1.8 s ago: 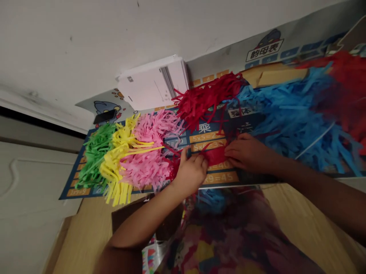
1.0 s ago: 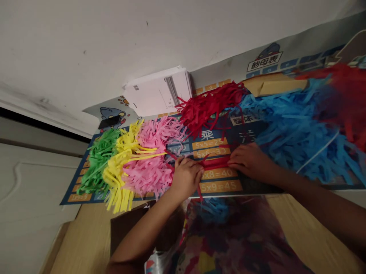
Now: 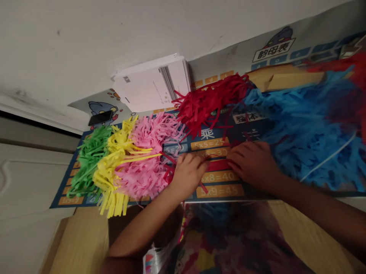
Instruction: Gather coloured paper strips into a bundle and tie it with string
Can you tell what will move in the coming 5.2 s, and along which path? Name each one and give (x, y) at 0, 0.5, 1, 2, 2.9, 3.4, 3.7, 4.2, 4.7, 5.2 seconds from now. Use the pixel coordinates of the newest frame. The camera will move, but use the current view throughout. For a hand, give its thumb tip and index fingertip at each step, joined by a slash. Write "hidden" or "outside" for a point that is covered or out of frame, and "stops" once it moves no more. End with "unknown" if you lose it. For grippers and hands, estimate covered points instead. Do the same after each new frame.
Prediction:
red fringed paper strip bundle: (217, 164) (215, 164) (216, 163) (214, 164) (213, 163) (214, 165) (214, 161) (249, 245) (237, 246) (209, 212)
left hand: (205, 168)/(206, 163) (209, 168)/(208, 167) (200, 168)/(200, 169) (210, 171)/(210, 167) (200, 168)/(201, 171) (209, 171)/(213, 169) (213, 166)/(212, 165) (232, 226)/(239, 228) (242, 226)/(247, 224) (208, 184)/(209, 185)
right hand: (229, 161)/(230, 161) (221, 165)/(222, 166) (234, 159)/(234, 161) (221, 164)/(223, 167) (224, 160)/(227, 161) (221, 162)/(221, 164) (217, 162)/(222, 165) (239, 233)/(243, 225) (242, 229)/(246, 217) (234, 116)/(233, 119)

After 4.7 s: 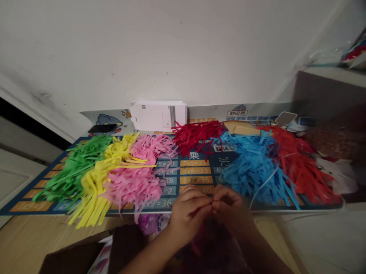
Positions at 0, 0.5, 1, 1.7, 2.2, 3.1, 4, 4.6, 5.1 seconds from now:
red fringed paper strip bundle: (207, 221) (189, 201) (183, 215) (204, 220) (198, 196) (210, 183) (204, 188) (206, 191) (193, 204)
white string: (265, 183) (265, 183) (265, 183) (265, 183) (265, 183) (265, 183) (267, 179) (266, 182) (251, 169)
left hand: (211, 205)/(214, 204) (192, 180)/(192, 188) (193, 183)/(193, 187) (204, 207)/(207, 206) (207, 196)/(206, 192) (207, 184)/(211, 185) (211, 187)/(212, 187) (209, 181)/(211, 183) (197, 178)/(194, 179)
right hand: (211, 206)/(215, 205) (215, 146)/(214, 148) (210, 155)/(209, 156) (209, 206)/(210, 203) (209, 192)/(209, 192) (214, 184)/(211, 183) (308, 141)/(308, 143) (304, 134)/(307, 136) (221, 180)/(220, 183)

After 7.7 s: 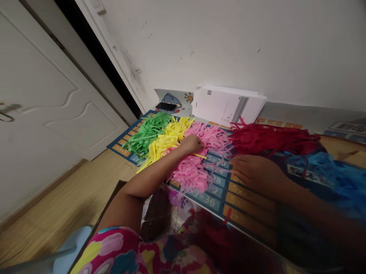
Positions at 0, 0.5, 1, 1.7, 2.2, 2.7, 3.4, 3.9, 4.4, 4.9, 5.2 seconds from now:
pink fringed paper strip bundle: hidden (192, 142) (177, 145) (203, 76) (242, 155) (254, 164) (267, 199) (255, 196) (250, 189) stops
left hand: (204, 146)/(201, 148) (198, 135)/(196, 138) (178, 129)/(178, 129) (206, 55)/(205, 50) (239, 144)/(239, 142) (241, 160)/(253, 150) (248, 201)/(255, 191) (242, 200)/(247, 196) (238, 179)/(235, 177) (236, 176)/(230, 178) (236, 175)/(234, 172)
right hand: (234, 173)/(231, 170) (203, 157)/(197, 153) (197, 164)/(194, 158) (204, 165)/(199, 159) (230, 191)/(232, 164) (227, 166)/(229, 160) (284, 229)/(276, 211) (268, 215)/(256, 208) (264, 192)/(261, 193) (262, 190)/(264, 197) (262, 190)/(267, 196)

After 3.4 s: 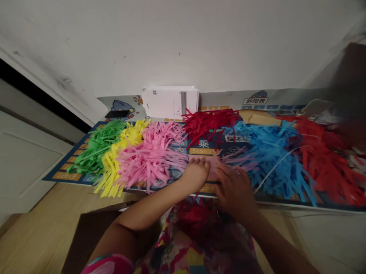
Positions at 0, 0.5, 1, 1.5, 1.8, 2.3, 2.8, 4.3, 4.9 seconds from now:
pink fringed paper strip bundle: (213, 166) (207, 167) (204, 164) stops
left hand: (204, 174)/(207, 164) (198, 175)/(202, 171) (194, 160)/(193, 160) (193, 159)/(190, 162) (193, 158)/(191, 157) (198, 170)/(196, 165) (195, 166)/(194, 168) (196, 165)/(196, 168) (194, 160)/(193, 162)
right hand: (223, 181)/(217, 171) (216, 177)/(209, 176) (213, 162)/(213, 164) (212, 161)/(215, 166) (213, 162)/(217, 165) (214, 166)/(215, 170) (214, 167)/(213, 170) (215, 164)/(216, 167) (214, 161)/(221, 168)

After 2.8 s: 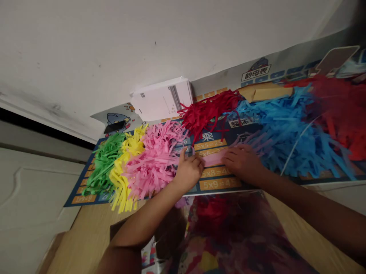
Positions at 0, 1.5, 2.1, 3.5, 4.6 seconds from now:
left hand: (203, 164)/(202, 165) (203, 162)/(204, 165) (201, 157)/(200, 159) (197, 158)/(196, 160) (203, 158)/(202, 161)
right hand: (223, 160)/(223, 163) (223, 156)/(225, 159) (222, 153)/(232, 158) (222, 153)/(224, 155) (214, 155)/(216, 158)

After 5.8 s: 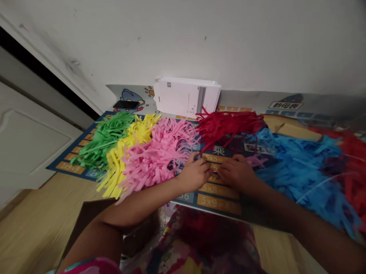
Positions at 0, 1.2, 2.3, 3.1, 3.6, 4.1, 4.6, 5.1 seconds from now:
pink fringed paper strip bundle: (216, 172) (234, 253) (228, 218) (228, 228) (214, 217) (213, 210) (218, 218) (221, 224)
left hand: (211, 174)/(212, 172) (241, 220)/(245, 218) (240, 211)/(240, 216) (241, 210)/(247, 220) (232, 193)/(225, 196) (217, 181)/(212, 185) (231, 195)/(224, 196) (239, 204)/(241, 204)
right hand: (219, 170)/(221, 175) (242, 212)/(240, 215) (243, 206)/(239, 201) (244, 208)/(244, 208) (257, 149)/(252, 146) (256, 143)/(249, 142) (239, 194)/(237, 192) (240, 202)/(243, 201)

